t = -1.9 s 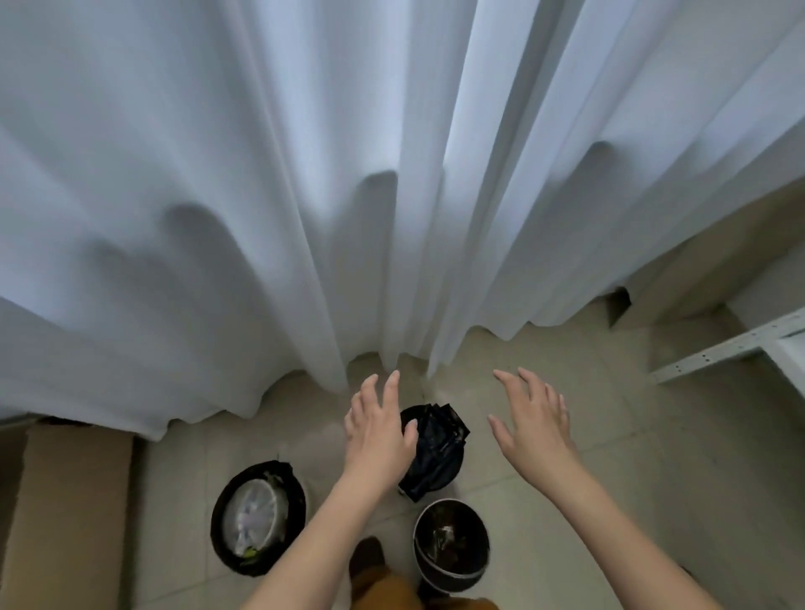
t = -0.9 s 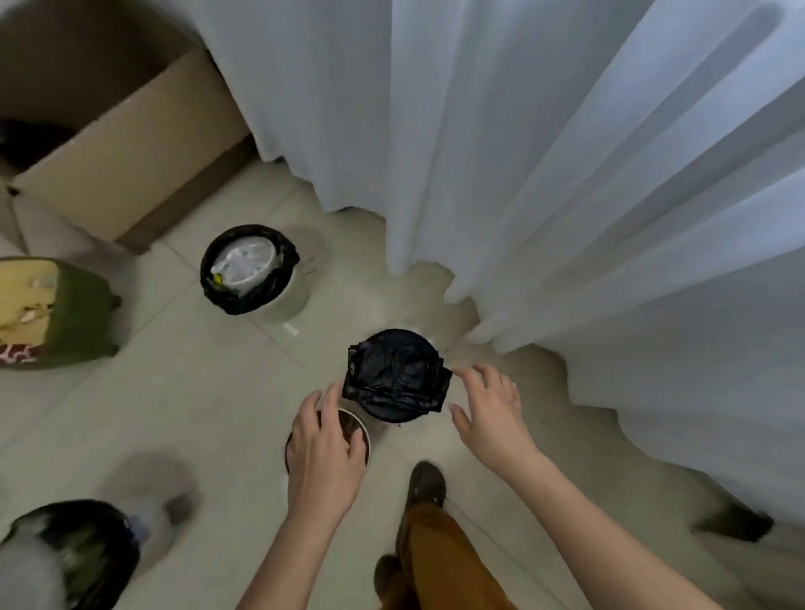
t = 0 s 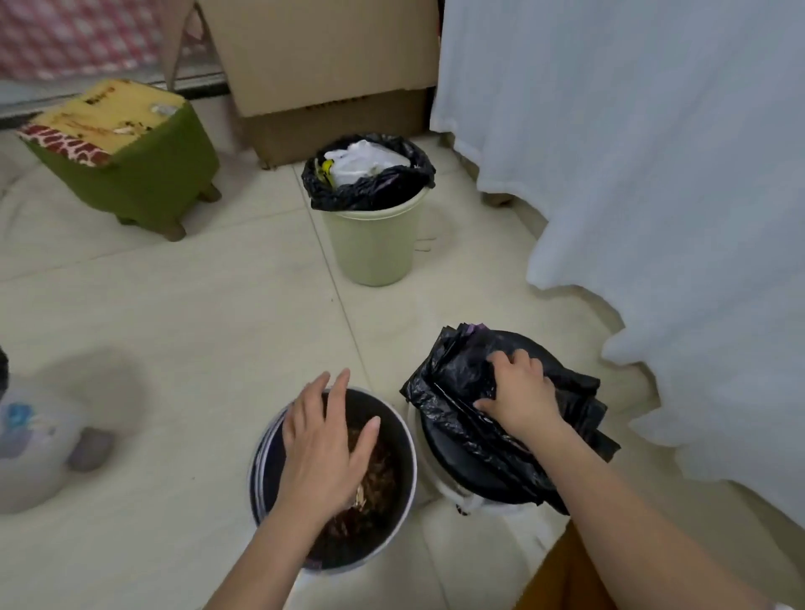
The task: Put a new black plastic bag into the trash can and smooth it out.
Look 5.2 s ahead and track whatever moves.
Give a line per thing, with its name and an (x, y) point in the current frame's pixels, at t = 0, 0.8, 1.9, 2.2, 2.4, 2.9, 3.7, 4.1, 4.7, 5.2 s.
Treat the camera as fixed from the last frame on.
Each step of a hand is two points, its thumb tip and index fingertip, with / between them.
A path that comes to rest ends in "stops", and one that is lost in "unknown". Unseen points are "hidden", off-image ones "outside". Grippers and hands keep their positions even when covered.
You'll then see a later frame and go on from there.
empty black plastic bag: (484, 384) (403, 360) (328, 436) (321, 445) (316, 453) (324, 446) (325, 448) (328, 449) (341, 485) (339, 430)
left hand: (373, 414)/(345, 369) (359, 379)/(385, 390) (286, 433)/(271, 443) (245, 430)/(203, 411) (313, 438)/(260, 366) (270, 406)/(263, 461) (348, 477)/(253, 363) (312, 416)/(285, 365) (313, 440)/(291, 412) (359, 395)/(341, 387)
right hand: (476, 400)/(491, 360) (431, 372)/(420, 375) (364, 396)/(356, 377) (377, 380)/(378, 354) (354, 397)/(339, 375) (339, 405)/(334, 372) (357, 375)/(360, 391) (319, 437)/(350, 326) (350, 389)/(363, 424) (350, 364)/(333, 380)

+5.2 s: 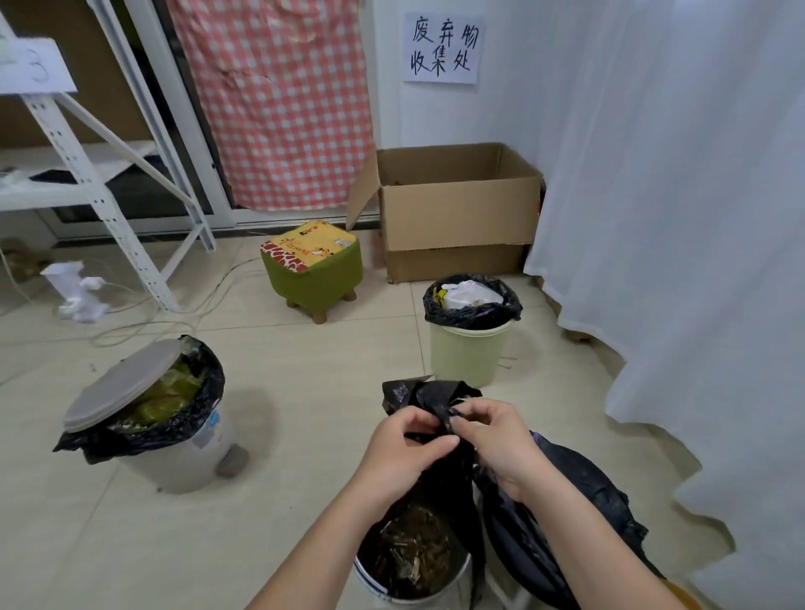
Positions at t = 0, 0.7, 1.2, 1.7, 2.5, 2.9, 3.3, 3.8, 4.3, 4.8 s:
empty black plastic bag: (440, 453) (431, 472) (413, 439) (401, 469) (412, 475) (422, 496) (407, 512) (395, 520) stops
left hand: (454, 436)/(444, 430) (377, 450)/(362, 442) (344, 449)/(324, 406) (346, 447)/(350, 421) (339, 477)/(359, 472) (363, 503)/(380, 497) (333, 521)/(345, 525) (321, 532)/(319, 531) (369, 515)/(369, 493) (355, 516)/(361, 481)
right hand: (449, 421)/(441, 424) (490, 429)/(494, 427) (464, 440)/(477, 379) (466, 425)/(459, 408) (479, 427)/(468, 421) (470, 454)/(459, 447) (464, 494)/(456, 480) (446, 518)/(457, 477) (445, 510)/(450, 475) (429, 504)/(440, 475)

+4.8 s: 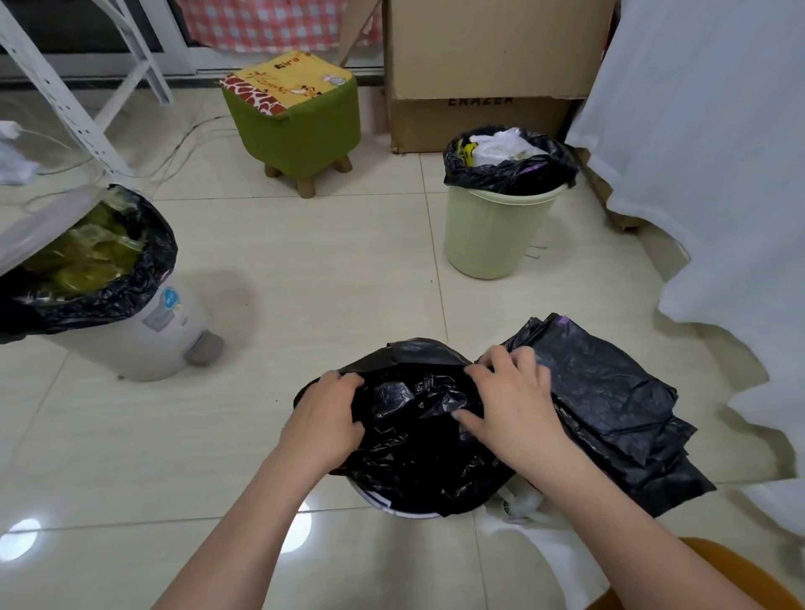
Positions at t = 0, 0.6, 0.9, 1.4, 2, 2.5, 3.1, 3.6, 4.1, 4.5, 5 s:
empty black plastic bag: (413, 425) (414, 420) (416, 423) (414, 428) (396, 424) (389, 420) (374, 432) (369, 431) (381, 419) (390, 424) (396, 429)
small round white-rimmed trash can: (413, 448) (413, 448) (413, 448) (413, 448) (413, 448) (403, 433) (384, 432) (377, 432) (383, 427) (389, 430) (398, 433)
left hand: (353, 417)/(361, 377) (361, 405)/(365, 356) (367, 431)/(363, 354) (344, 426)/(354, 369) (339, 420)/(318, 378) (349, 414)/(327, 373) (333, 400)/(314, 417) (328, 412)/(315, 425) (316, 430)/(317, 403) (322, 426)/(324, 394) (328, 421)/(330, 388)
right hand: (451, 407)/(466, 372) (449, 386)/(445, 337) (450, 393)/(442, 339) (452, 378)/(440, 341) (459, 413)/(466, 366) (438, 407)/(450, 354) (423, 394)/(450, 349) (415, 460)/(424, 369) (494, 408)/(479, 403) (451, 383)/(460, 369) (494, 410)/(483, 411)

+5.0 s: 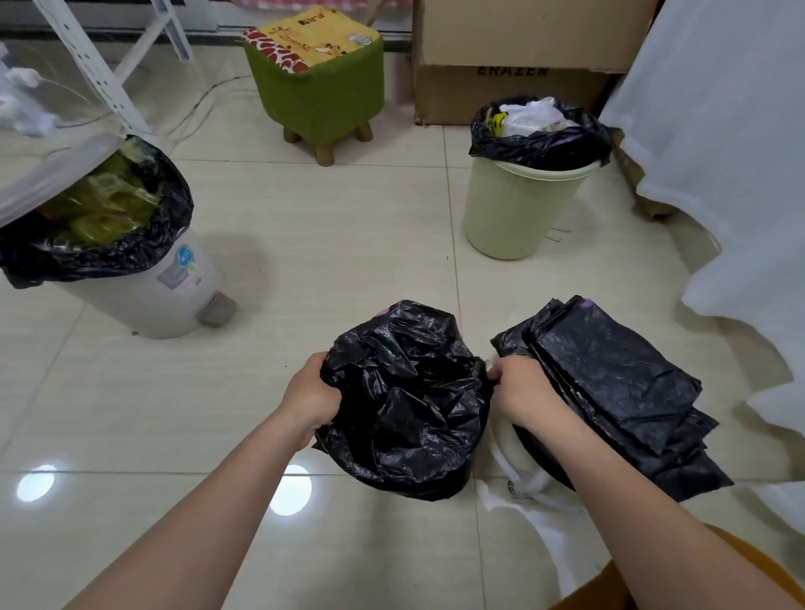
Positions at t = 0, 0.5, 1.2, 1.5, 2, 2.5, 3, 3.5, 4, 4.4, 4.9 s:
left hand: (337, 387)/(340, 355) (341, 379)/(347, 387) (377, 462)/(335, 388) (357, 466)/(339, 379) (358, 445)/(327, 392) (339, 375)/(342, 346) (347, 422)/(345, 403) (401, 416)/(407, 371) (376, 431)/(356, 397) (397, 443)/(382, 453) (409, 436)/(394, 396)
right hand: (506, 388)/(494, 389) (430, 352)/(448, 345) (438, 454)/(458, 345) (460, 469)/(473, 345) (492, 392)/(482, 324) (458, 362)/(472, 365) (458, 355)/(477, 359) (423, 424)/(420, 366) (441, 430)/(474, 431) (432, 442)/(460, 454) (426, 429)/(431, 392)

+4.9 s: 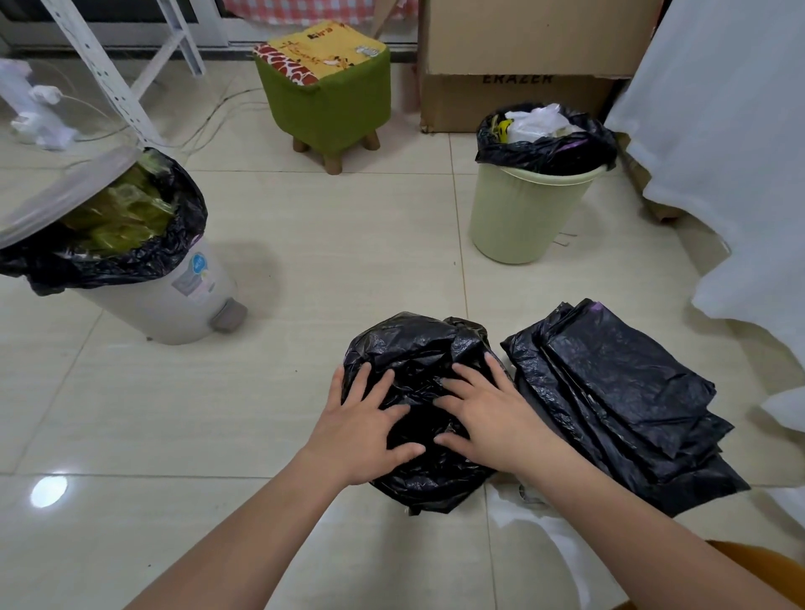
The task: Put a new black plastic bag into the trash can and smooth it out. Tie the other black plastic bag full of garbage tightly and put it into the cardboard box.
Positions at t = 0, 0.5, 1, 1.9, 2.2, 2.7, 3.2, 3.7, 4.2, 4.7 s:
gray pedal bin with hinged lid: (140, 264) (140, 264) (140, 264) (140, 264) (140, 264) (140, 264) (140, 264) (140, 264) (138, 232) (112, 217)
left hand: (419, 439)/(403, 399) (413, 447)/(384, 415) (398, 356)/(380, 308) (94, 155)/(50, 82) unknown
right hand: (436, 432)/(440, 396) (436, 441)/(464, 434) (446, 384)/(450, 321) (339, 122)/(389, 54) unknown

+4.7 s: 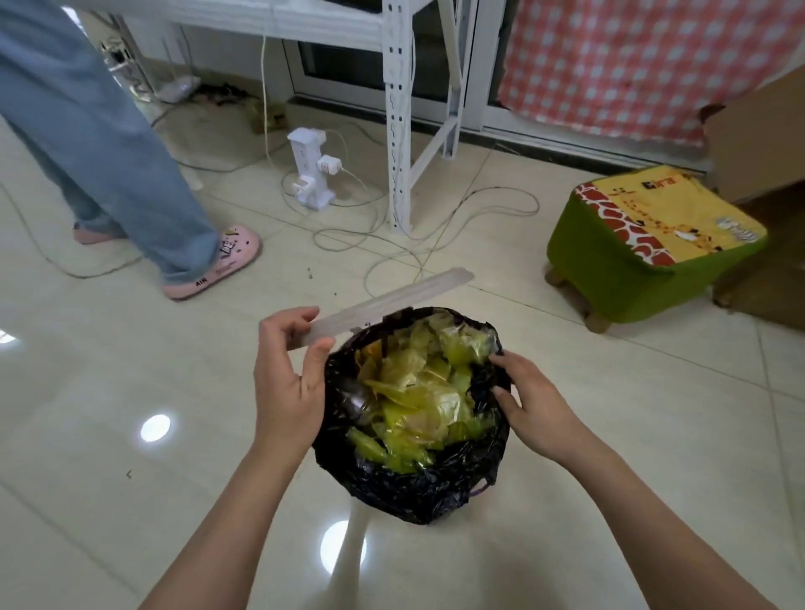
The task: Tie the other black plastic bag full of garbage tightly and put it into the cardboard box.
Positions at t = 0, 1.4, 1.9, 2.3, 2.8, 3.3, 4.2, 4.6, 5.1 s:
gray pedal bin with hinged lid: (409, 396) (406, 391) (405, 397) (405, 397) (407, 405) (417, 409) (426, 408) stops
full black garbage bag with purple drawstrings: (413, 409) (410, 440) (415, 445) (426, 441) (434, 450) (452, 446) (458, 443) (492, 458) (610, 476)
left hand: (324, 329)/(315, 317) (315, 311)/(314, 304) (316, 328)/(307, 307) (316, 436)/(321, 434) (332, 375)/(310, 378) (325, 410)/(335, 420) (369, 403)/(369, 405) (447, 376)/(448, 381) (513, 355)/(508, 295)
right hand: (495, 389)/(489, 357) (493, 436)/(491, 393) (501, 393)/(516, 365) (507, 387)/(508, 391) (506, 396)/(518, 380) (538, 369)/(533, 370) (542, 403)/(542, 401) (537, 381)/(529, 363) (608, 303)/(618, 278)

